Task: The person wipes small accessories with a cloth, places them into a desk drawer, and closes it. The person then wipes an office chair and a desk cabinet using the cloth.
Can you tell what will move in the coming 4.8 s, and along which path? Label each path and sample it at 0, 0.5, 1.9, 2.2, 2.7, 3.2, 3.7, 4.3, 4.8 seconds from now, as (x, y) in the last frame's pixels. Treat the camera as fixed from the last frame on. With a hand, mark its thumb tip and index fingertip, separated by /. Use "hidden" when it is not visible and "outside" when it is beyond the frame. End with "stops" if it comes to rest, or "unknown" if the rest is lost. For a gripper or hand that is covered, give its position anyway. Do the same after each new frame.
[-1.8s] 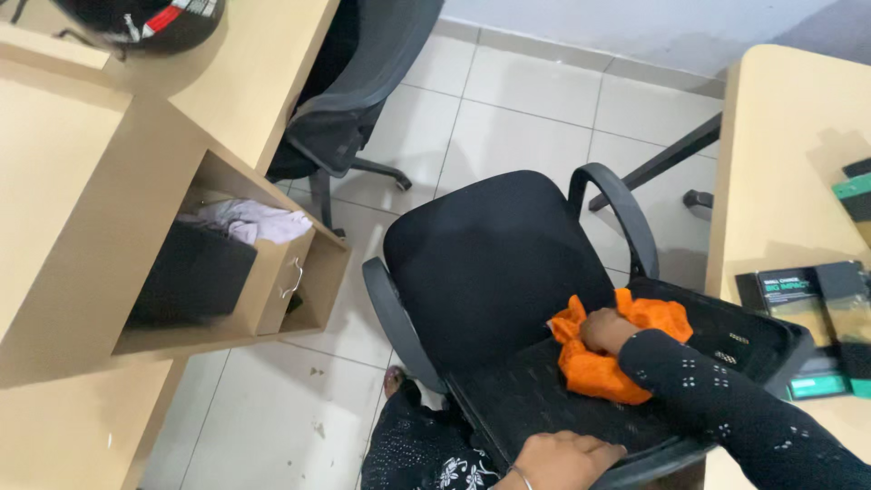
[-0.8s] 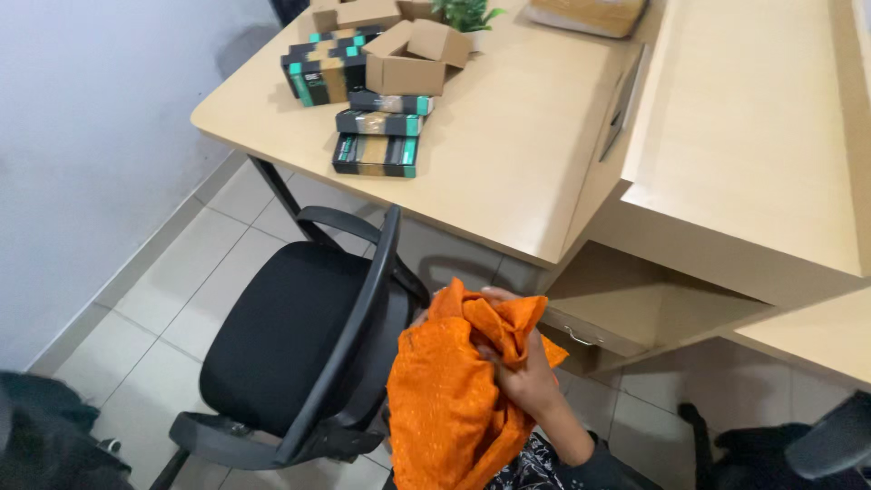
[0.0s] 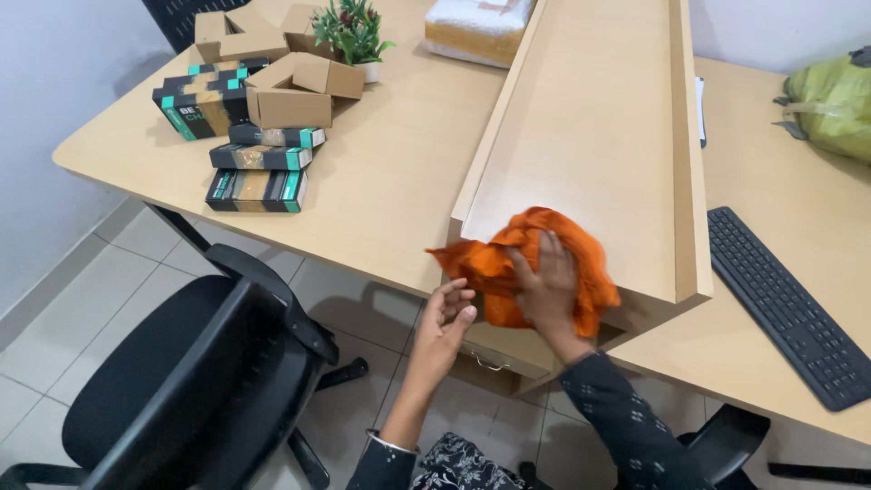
orange cloth: (538, 269) (612, 293) (419, 249) (403, 247) (405, 309) (343, 364) (272, 462) outside outside
left hand: (473, 309)/(465, 281) (518, 264)/(516, 235) (419, 310)/(410, 292) (402, 313)/(401, 296) (394, 317)/(391, 303) (351, 382)/(318, 365) (273, 477)/(237, 464) outside outside
right hand: (524, 281)/(510, 246) (602, 292)/(613, 270) (418, 263)/(406, 250) (403, 271)/(403, 265) (404, 314)/(402, 304) (349, 357)/(334, 336) (272, 456)/(250, 457) outside outside

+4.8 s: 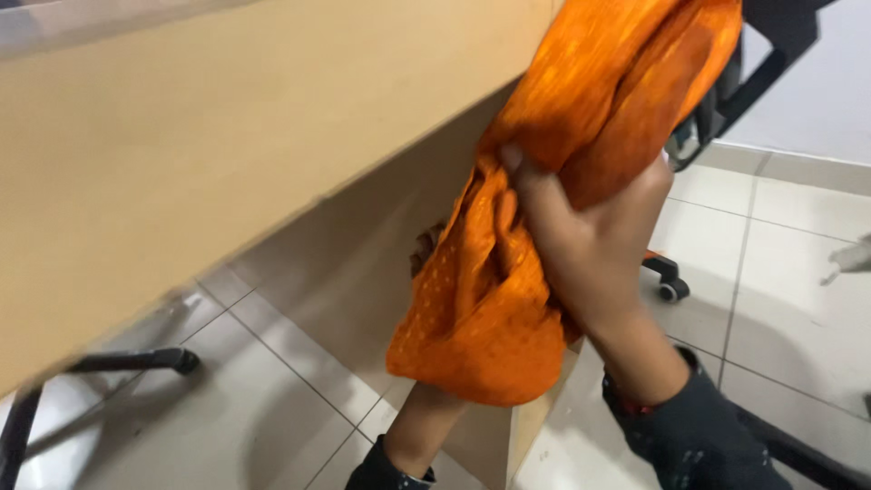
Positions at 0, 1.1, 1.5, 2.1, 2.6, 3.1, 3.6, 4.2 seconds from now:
orange cloth: (558, 197) (328, 157) (387, 226) (414, 290) (287, 235) outside hidden (538, 226)
left hand: (541, 302)/(483, 229) (212, 230)/(178, 184) (278, 209)/(242, 163) (250, 253)/(197, 210) (193, 265)/(125, 227) outside unknown
right hand: (517, 154)/(534, 119) (315, 158)/(302, 94) (331, 263)/(337, 251) (314, 320)/(301, 296) (237, 247)/(209, 203) outside unknown

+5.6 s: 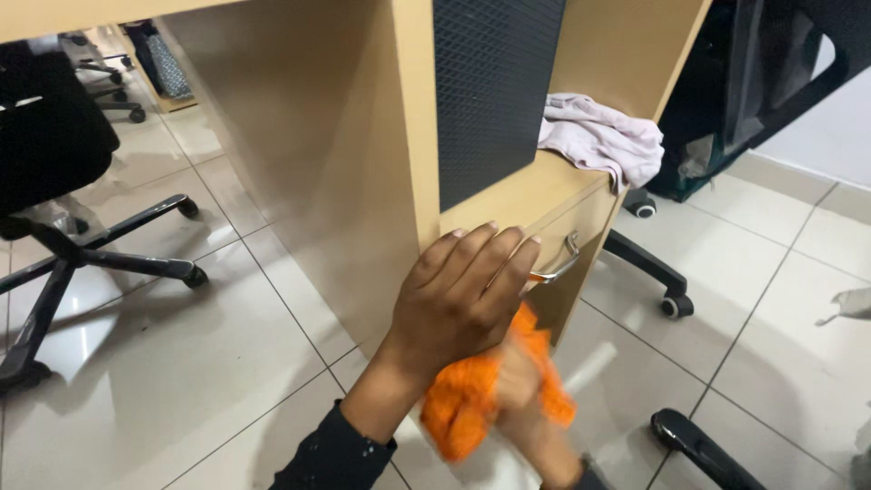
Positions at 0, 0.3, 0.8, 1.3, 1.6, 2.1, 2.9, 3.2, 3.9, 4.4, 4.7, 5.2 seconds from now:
orange cloth: (490, 381) (532, 326) (554, 259) (533, 249) (517, 331) (284, 219) (304, 318) (337, 211) (537, 321) (533, 375) (510, 370) (565, 306)
left hand: (518, 280)/(527, 244) (502, 294)/(513, 259) (495, 285)/(498, 257) (482, 272)/(480, 246) (460, 286)/(461, 263) (416, 400)/(346, 389) (401, 475)/(356, 462) (399, 391)/(384, 358) (443, 307)/(427, 275) (467, 315)/(451, 284) (451, 311)/(427, 278) (447, 313)/(425, 282)
right hand: (469, 380)/(470, 374) (522, 330)/(517, 317) (547, 246)/(551, 224) (508, 248)/(512, 238) (500, 354)/(508, 324) (265, 183)/(200, 127) (308, 338)/(278, 276) (343, 148)/(333, 129) (539, 305)/(529, 273) (531, 392)/(560, 352) (482, 379)/(490, 349) (555, 295)/(554, 284)

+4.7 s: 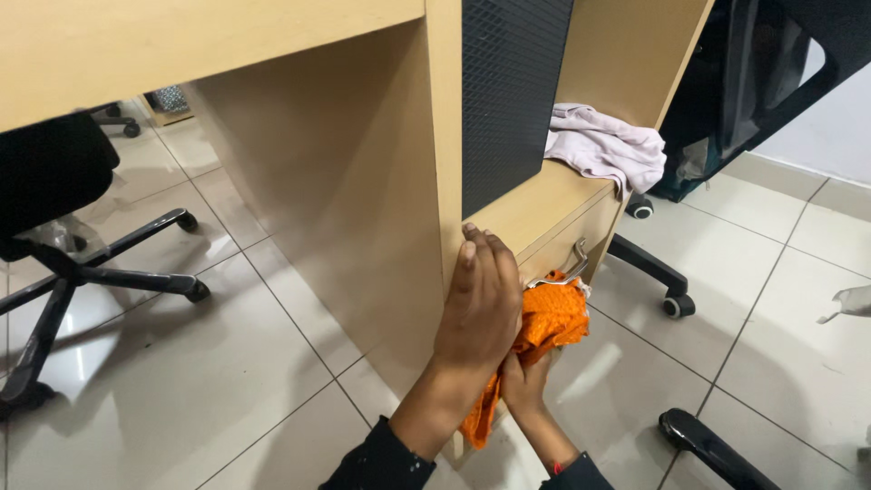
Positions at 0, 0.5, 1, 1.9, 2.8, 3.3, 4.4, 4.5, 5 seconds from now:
orange cloth: (538, 333) (588, 276) (476, 424) (495, 472) (531, 409) (598, 276) outside outside hidden
left hand: (502, 266)/(480, 233) (499, 267)/(477, 237) (496, 255)/(482, 230) (503, 419)/(511, 388) (466, 430)/(464, 421) (619, 386)/(630, 353) outside unknown
right hand: (509, 342)/(518, 313) (580, 265)/(577, 255) (433, 447)/(428, 422) (480, 441)/(474, 429) (550, 391)/(546, 377) (569, 305)/(584, 270) (782, 450)/(725, 375) (853, 473)/(785, 377) unknown

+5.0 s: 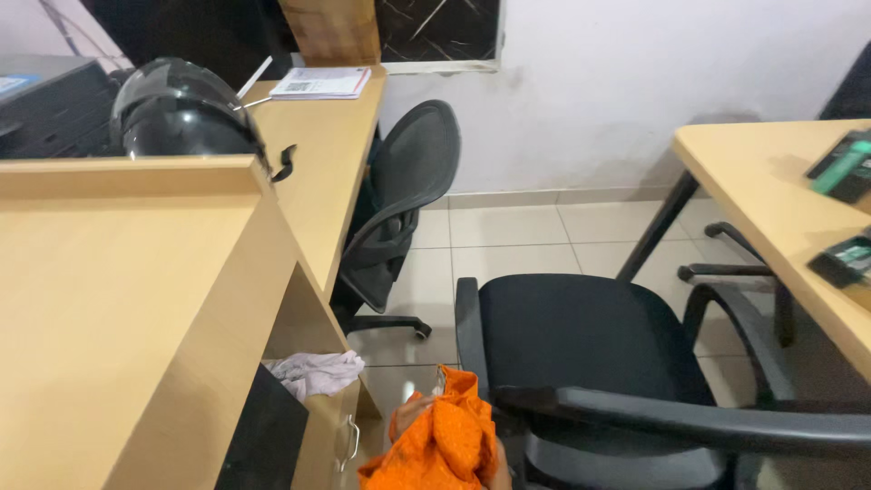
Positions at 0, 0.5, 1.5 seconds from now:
orange cloth: (438, 442) (656, 425) (523, 374)
black office chair with slotted backrest: (612, 374) (518, 349) (538, 352)
left hand: (470, 430)/(456, 395) (567, 434)/(561, 350) (458, 294)/(447, 290)
right hand: (440, 431)/(444, 399) (655, 415)/(674, 380) (511, 389)/(569, 378)

